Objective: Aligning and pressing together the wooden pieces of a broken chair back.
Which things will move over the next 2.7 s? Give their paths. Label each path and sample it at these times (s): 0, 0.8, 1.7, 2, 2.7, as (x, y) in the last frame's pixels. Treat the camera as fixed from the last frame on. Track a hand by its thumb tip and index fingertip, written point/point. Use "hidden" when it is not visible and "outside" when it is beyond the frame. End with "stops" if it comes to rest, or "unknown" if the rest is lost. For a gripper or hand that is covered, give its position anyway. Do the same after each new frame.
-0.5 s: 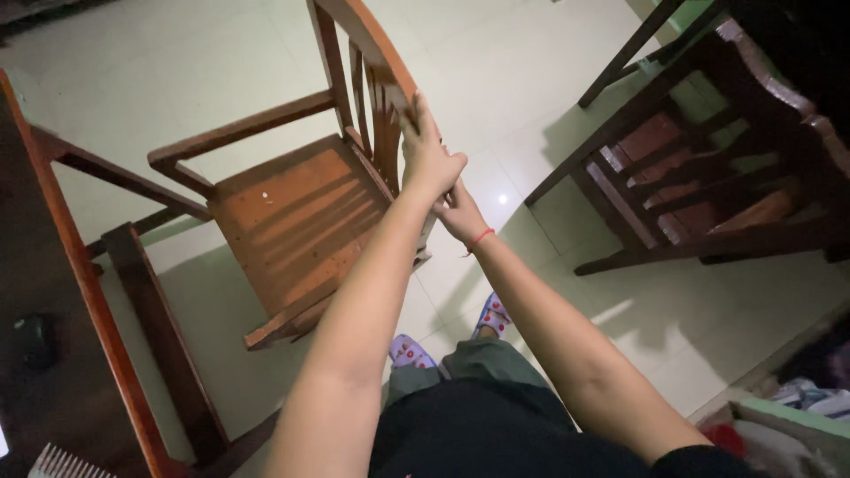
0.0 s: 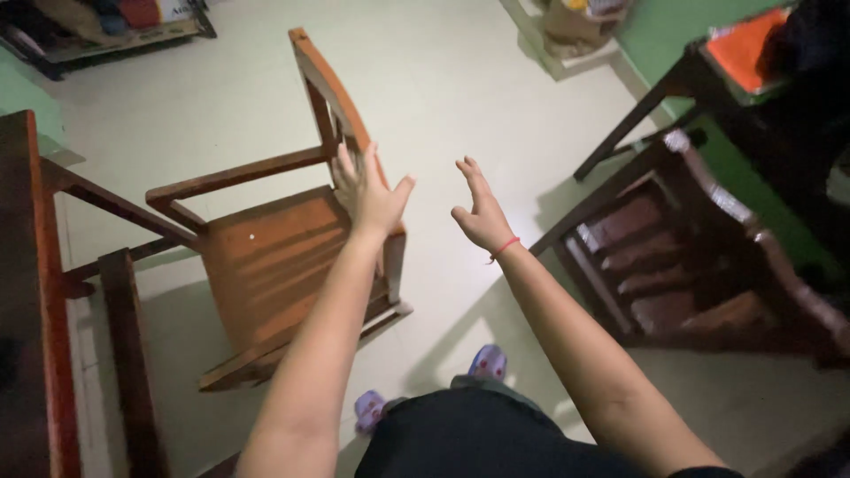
left hand: (414, 180)/(372, 143) (379, 65)/(316, 32) (257, 51)/(207, 59) (255, 46)/(216, 67) (289, 50)/(287, 85)
right hand: (458, 210)/(460, 160) (424, 70)/(408, 20) (279, 30)/(248, 24) (269, 40)/(244, 48) (317, 29)/(272, 56)

